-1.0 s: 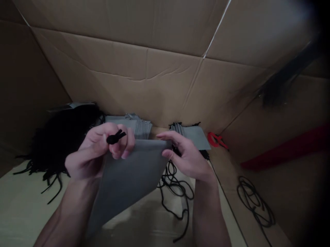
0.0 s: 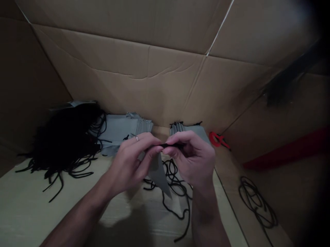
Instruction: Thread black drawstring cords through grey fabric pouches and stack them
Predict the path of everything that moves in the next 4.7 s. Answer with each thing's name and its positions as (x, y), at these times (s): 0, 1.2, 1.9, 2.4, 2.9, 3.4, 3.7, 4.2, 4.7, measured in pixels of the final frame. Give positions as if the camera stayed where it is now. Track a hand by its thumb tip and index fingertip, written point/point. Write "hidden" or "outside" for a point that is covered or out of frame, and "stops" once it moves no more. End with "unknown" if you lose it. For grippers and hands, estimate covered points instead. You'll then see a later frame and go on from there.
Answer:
grey pouch with knotted drawstring: (159, 172) (149, 134) (185, 135) (193, 136) (198, 135) stops
stack of corded grey pouches: (187, 132) (187, 132) (187, 132) (187, 132) (184, 140) (185, 136) (187, 133) stops
left hand: (160, 148)/(163, 151) (115, 113)/(119, 115) (138, 122)/(139, 124) (157, 140)/(157, 143) (155, 140)/(155, 143) (185, 152)/(186, 138) (183, 153)/(185, 139) stops
right hand: (161, 146)/(168, 144) (156, 140)/(160, 131) unknown

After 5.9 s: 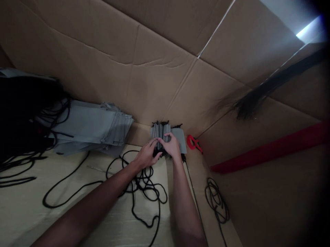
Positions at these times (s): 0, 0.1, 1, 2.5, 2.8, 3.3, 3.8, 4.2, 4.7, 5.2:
grey pouch with knotted drawstring: (178, 138) (178, 138) (178, 138) (178, 138) (176, 140) (175, 138) (171, 138) (172, 139) stops
metal threading needle: (98, 169) (98, 169) (98, 169) (98, 169) (98, 169) (98, 169) (98, 169) (98, 170) (97, 171) (109, 158)
black drawstring cord: (144, 180) (144, 180) (144, 180) (144, 180) (144, 180) (144, 180) (144, 180) (144, 180) (144, 180) (121, 177)
stack of corded grey pouches: (166, 136) (165, 135) (165, 136) (165, 137) (167, 139) (169, 138) (169, 139) (168, 142) (156, 140) (156, 140)
left hand: (161, 152)/(162, 141) (162, 151)/(162, 142) (161, 149)/(160, 140) (162, 151)/(162, 141) (161, 149)/(160, 138) (170, 144)/(170, 135) (166, 143)/(166, 136) (136, 129)/(137, 127) (100, 143)/(105, 129) (102, 141)/(105, 132)
right hand: (161, 136)/(163, 134) (161, 136)/(164, 134) (161, 136)/(162, 134) (161, 137)/(165, 128) (172, 155)/(179, 133) (173, 153)/(175, 135) (173, 144)/(175, 138) (174, 137)/(172, 134) (99, 175)/(103, 168) (108, 161)/(112, 160)

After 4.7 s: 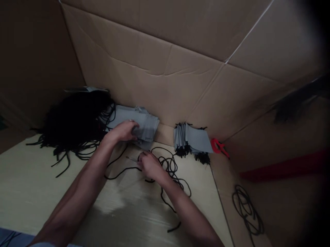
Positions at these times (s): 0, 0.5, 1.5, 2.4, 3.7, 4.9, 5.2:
grey INTEX pouch: (126, 119) (126, 122) (123, 131) (118, 162) (151, 176) (155, 167) (157, 159)
metal threading needle: (134, 160) (143, 150) (169, 123) (192, 135) (178, 129) hidden hidden
black drawstring cord: (164, 163) (157, 164) (155, 131) (166, 132) (169, 127) (170, 143) (169, 141)
left hand: (136, 138)/(139, 127) (137, 137)/(139, 130) (132, 116)/(137, 125) (145, 132)/(146, 131) (170, 129)/(171, 142) (173, 134)/(174, 134) (169, 129)/(169, 133)
right hand: (135, 163)/(137, 159) (142, 153)/(145, 152) (168, 127)/(168, 128) (182, 135)/(183, 135) (186, 132)/(175, 128) (175, 133)/(176, 136) (169, 134)/(171, 137)

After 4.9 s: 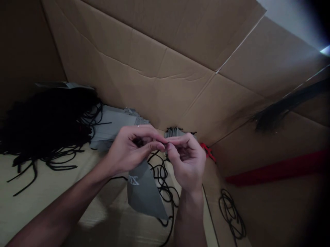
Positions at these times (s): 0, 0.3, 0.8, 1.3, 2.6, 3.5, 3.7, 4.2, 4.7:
grey INTEX pouch: (144, 189) (147, 175) (146, 173) (143, 162) (155, 183) (149, 221) (146, 204) (144, 215) (141, 173)
black drawstring cord: (163, 156) (161, 155) (164, 152) (151, 165) (180, 168) (179, 176) (179, 181) (174, 185) (168, 174)
left hand: (166, 144)/(167, 145) (162, 138)/(162, 144) (158, 134)/(157, 142) (142, 118)/(145, 118) (155, 159)/(152, 160) (160, 192)/(154, 189) (144, 174)/(151, 181) (139, 189)/(155, 195) (139, 153)/(135, 156)
right hand: (168, 143)/(170, 146) (161, 144)/(164, 147) (155, 143)/(148, 139) (156, 158)/(144, 163) (187, 158)/(175, 164) (184, 165)/(171, 168) (183, 168)/(171, 173) (181, 169)/(168, 173) (170, 173)/(155, 177)

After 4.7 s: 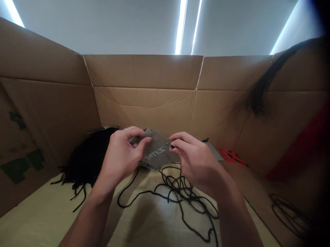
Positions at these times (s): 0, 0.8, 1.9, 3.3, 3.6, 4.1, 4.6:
grey INTEX pouch: (157, 151) (163, 159) (164, 161) stops
black drawstring cord: (174, 148) (180, 151) (179, 151) (178, 150) (178, 150) (177, 150) (173, 150)
left hand: (153, 137)/(151, 142) (160, 140)/(162, 147) (162, 143)/(165, 149) (164, 145)/(165, 149) (164, 146)/(166, 151) stops
right hand: (174, 147)/(167, 153) (182, 150)/(178, 154) (179, 151)/(176, 153) (178, 150)/(177, 153) (178, 150)/(176, 153) (178, 151)/(176, 154) (174, 151)/(174, 157)

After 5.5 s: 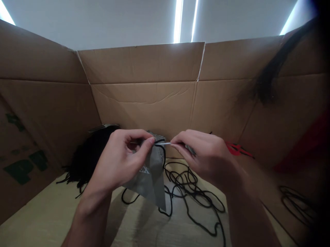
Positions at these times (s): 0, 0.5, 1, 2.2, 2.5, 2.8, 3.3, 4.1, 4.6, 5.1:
grey INTEX pouch: (148, 178) (141, 194) (152, 182) (156, 194) (154, 181) (151, 168) (157, 174) (159, 158) (158, 164) (170, 175)
metal threading needle: (165, 144) (164, 148) (163, 145) (165, 150) (160, 150) (165, 144) (165, 148) (175, 138) (164, 138) (175, 125)
black drawstring cord: (163, 154) (159, 159) (162, 156) (164, 166) (164, 164) (158, 159) (164, 160) (178, 153) (176, 163) (144, 221)
left hand: (158, 141)/(157, 150) (161, 148)/(157, 157) (160, 147)/(159, 151) (162, 158)/(161, 159) (162, 155)/(162, 161) (155, 149)/(155, 159) (156, 151)/(160, 162) (153, 142)/(156, 153) (154, 143)/(158, 155) (186, 201)/(156, 198)
right hand: (172, 143)/(173, 149) (174, 148)/(174, 159) (175, 145)/(175, 153) (175, 148)/(179, 164) (170, 150)/(170, 161) (186, 143)/(178, 152) (180, 147)/(175, 156) (197, 136)/(184, 140) (177, 142)/(172, 151) (171, 139)/(171, 132)

